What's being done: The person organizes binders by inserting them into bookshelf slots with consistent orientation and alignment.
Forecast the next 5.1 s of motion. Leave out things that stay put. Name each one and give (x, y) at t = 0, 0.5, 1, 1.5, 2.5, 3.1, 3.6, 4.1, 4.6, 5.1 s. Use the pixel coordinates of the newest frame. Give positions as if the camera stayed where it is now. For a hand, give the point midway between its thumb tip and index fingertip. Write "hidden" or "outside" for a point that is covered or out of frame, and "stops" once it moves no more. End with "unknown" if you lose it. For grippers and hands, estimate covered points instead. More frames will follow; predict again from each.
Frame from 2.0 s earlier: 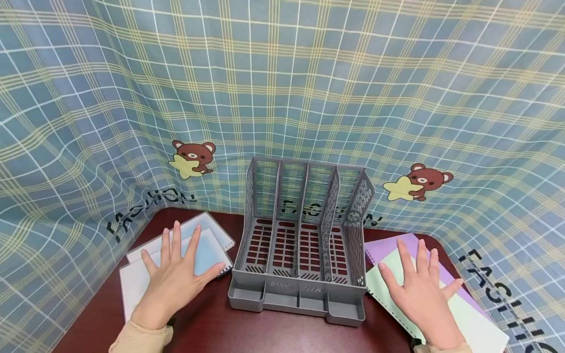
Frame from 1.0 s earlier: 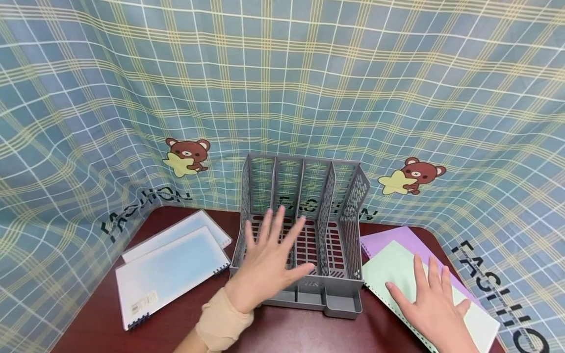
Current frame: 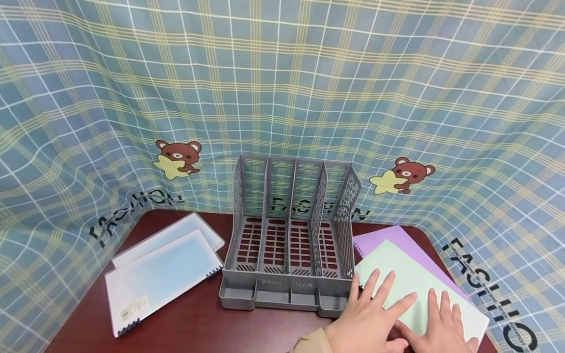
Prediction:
green ring binder: (413, 291) (413, 291) (413, 291) (413, 291) (415, 293) (427, 294) (454, 279) (444, 254) (439, 242) (437, 212)
left hand: (413, 318) (404, 311) (394, 308) (395, 309) (399, 308) (413, 292) (383, 249) (329, 221) (291, 206) (258, 197)
right hand: (417, 307) (418, 318) (416, 322) (415, 326) (411, 324) (432, 313) (475, 292) (471, 283) (458, 284) (442, 271)

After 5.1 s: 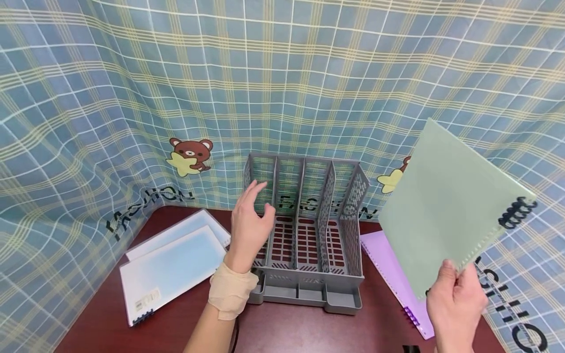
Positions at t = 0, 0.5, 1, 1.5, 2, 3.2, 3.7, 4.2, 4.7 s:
green ring binder: (446, 206) (443, 188) (415, 190) (385, 194) (367, 201) (356, 206) (351, 208) (350, 210) (358, 214)
left hand: (268, 193) (240, 184) (241, 180) (245, 181) stops
right hand: (450, 267) (433, 248) (406, 242) (382, 237) (367, 239) (349, 244) (342, 254) (340, 257) (349, 261)

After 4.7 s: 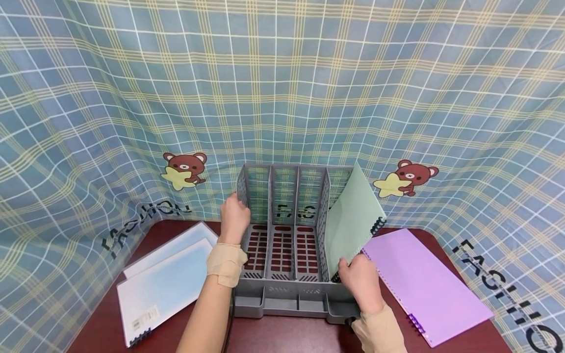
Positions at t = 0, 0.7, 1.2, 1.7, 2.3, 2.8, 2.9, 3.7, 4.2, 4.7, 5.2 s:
purple ring binder: (419, 281) (419, 281) (419, 281) (419, 281) (419, 281) (419, 281) (419, 281) (419, 281) (435, 282) stops
left hand: (240, 197) (242, 198) (240, 197) (239, 188) (304, 199) (406, 275) (422, 291) (406, 292) (399, 286) (399, 293) (400, 301)
right hand: (349, 269) (351, 267) (353, 266) (372, 260) (427, 278) (426, 300) (424, 303) (418, 307) (420, 314) (428, 324) (434, 325)

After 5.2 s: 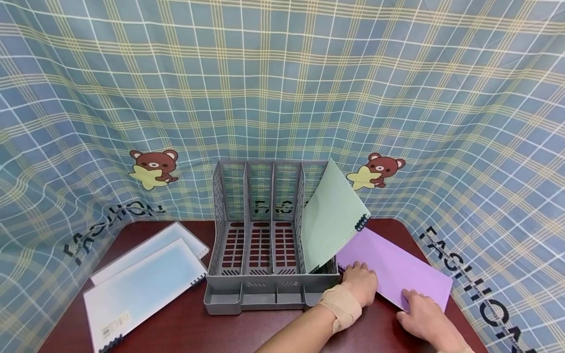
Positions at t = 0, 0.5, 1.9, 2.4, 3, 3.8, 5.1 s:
purple ring binder: (394, 270) (394, 272) (400, 270) (406, 253) (428, 238) (462, 208) (438, 175)
left hand: (373, 287) (373, 291) (393, 289) (425, 278) (393, 241) (294, 193) (213, 190)
right hand: (403, 306) (401, 305) (407, 289) (418, 287) (448, 270) (456, 265) (396, 228)

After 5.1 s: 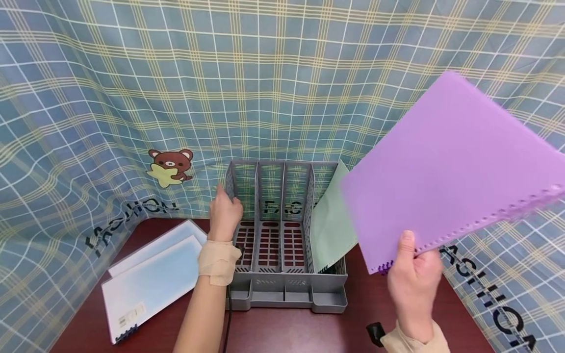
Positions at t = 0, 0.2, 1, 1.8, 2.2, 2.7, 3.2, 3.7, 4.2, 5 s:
purple ring binder: (446, 175) (411, 179) (352, 195) (335, 203) (332, 205) (337, 211) (337, 213) (336, 214) (337, 215) (342, 217)
left hand: (226, 189) (227, 192) (228, 203) (229, 201) (229, 202) (227, 203) (226, 203) (226, 203) (225, 204) (229, 200)
right hand: (405, 229) (383, 230) (342, 236) (329, 239) (325, 248) (328, 253) (325, 263) (324, 263) (324, 261) (343, 254)

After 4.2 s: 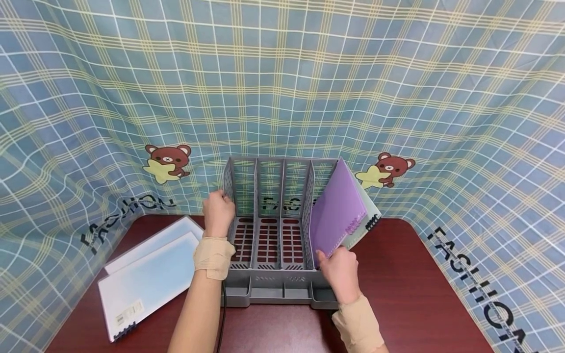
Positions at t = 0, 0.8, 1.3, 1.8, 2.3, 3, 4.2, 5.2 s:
blue-white ring binder: (155, 282) (155, 282) (155, 282) (155, 282) (155, 282) (155, 282) (156, 274) (157, 269)
left hand: (224, 200) (228, 197) (214, 197) (182, 243) (157, 287) (141, 307) stops
right hand: (324, 258) (343, 251) (355, 242) (294, 237) (212, 262) (175, 290) stops

